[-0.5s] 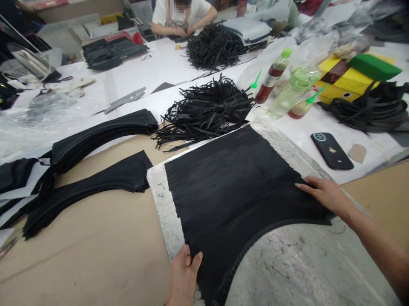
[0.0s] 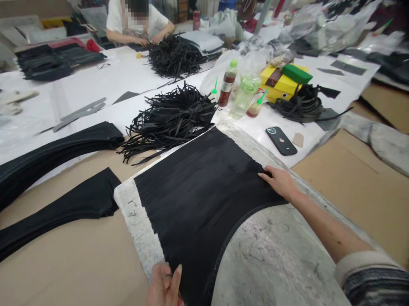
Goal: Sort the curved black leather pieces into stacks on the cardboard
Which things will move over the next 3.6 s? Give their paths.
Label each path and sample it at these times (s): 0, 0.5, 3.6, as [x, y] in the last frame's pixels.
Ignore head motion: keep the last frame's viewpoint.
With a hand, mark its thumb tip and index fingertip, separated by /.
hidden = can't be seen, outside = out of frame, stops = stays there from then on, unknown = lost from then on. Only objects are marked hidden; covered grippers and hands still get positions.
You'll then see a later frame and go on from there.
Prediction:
fanned stack of curved black leather pieces: [220, 204] [218, 211] [181, 140]
left hand: [176, 266]/[172, 269] [196, 258]/[207, 248] unknown
right hand: [260, 173]/[264, 175] [242, 198]/[239, 198] unknown

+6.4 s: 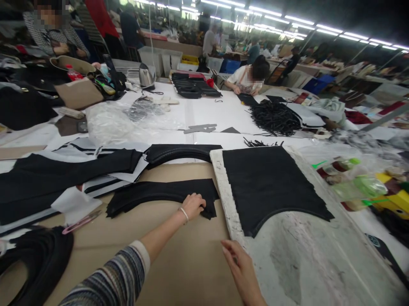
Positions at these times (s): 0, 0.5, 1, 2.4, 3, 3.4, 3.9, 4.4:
curved black leather piece: [161, 190] [175, 190] [174, 190] [165, 279] [173, 265] [163, 259] [157, 246] [157, 246]
left hand: [203, 210]/[206, 210] [205, 207]/[208, 208] [203, 206]/[205, 208] [172, 301]/[177, 280] [137, 289]/[139, 264] [133, 286]/[136, 262] [135, 262]/[137, 243] [192, 219]/[196, 209]
right hand: [226, 249]/[221, 244] [217, 214]/[212, 208] [214, 216]/[210, 206] [211, 265]/[213, 261] [212, 251]/[218, 255] [210, 245]/[216, 248] [197, 215]/[198, 208] [200, 207]/[197, 208]

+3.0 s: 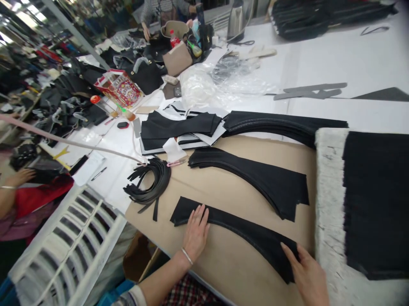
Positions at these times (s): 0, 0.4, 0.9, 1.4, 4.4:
curved black leather piece: [236, 229] [228, 219] [227, 207] [227, 207] hidden
curved black leather piece: hidden hidden [239, 165] [239, 165] [222, 208]
left hand: [205, 225]/[209, 211] [203, 221]/[206, 208] [206, 207]/[210, 196] [267, 202]/[273, 195] unknown
right hand: [284, 245]/[288, 252] [283, 238]/[288, 244] [274, 201]/[276, 194] [281, 195]/[275, 194] [285, 247]/[283, 254]

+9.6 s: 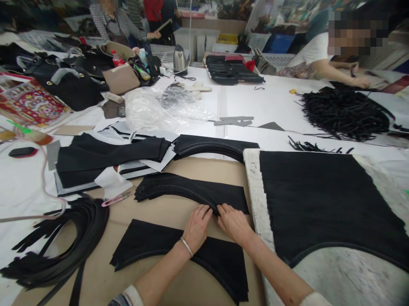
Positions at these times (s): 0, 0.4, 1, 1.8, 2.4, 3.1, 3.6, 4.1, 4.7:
curved black leather piece: [190, 189] [190, 189] [194, 200] [177, 251] [179, 251] [182, 248] [183, 249] [184, 245] [178, 247]
left hand: [205, 220]/[214, 210] [204, 220]/[215, 208] [174, 185]/[178, 179] [126, 247]/[126, 242] [124, 247]/[125, 244] [128, 245]/[119, 251] [127, 243]/[119, 250] [125, 243]/[120, 249] unknown
right hand: [221, 215]/[218, 210] [223, 208]/[219, 204] [229, 239]/[219, 233] [235, 283]/[238, 265] [238, 274]/[241, 276] [241, 270]/[243, 258] [239, 272]/[246, 259] [234, 274]/[242, 259] [240, 273]/[244, 258]

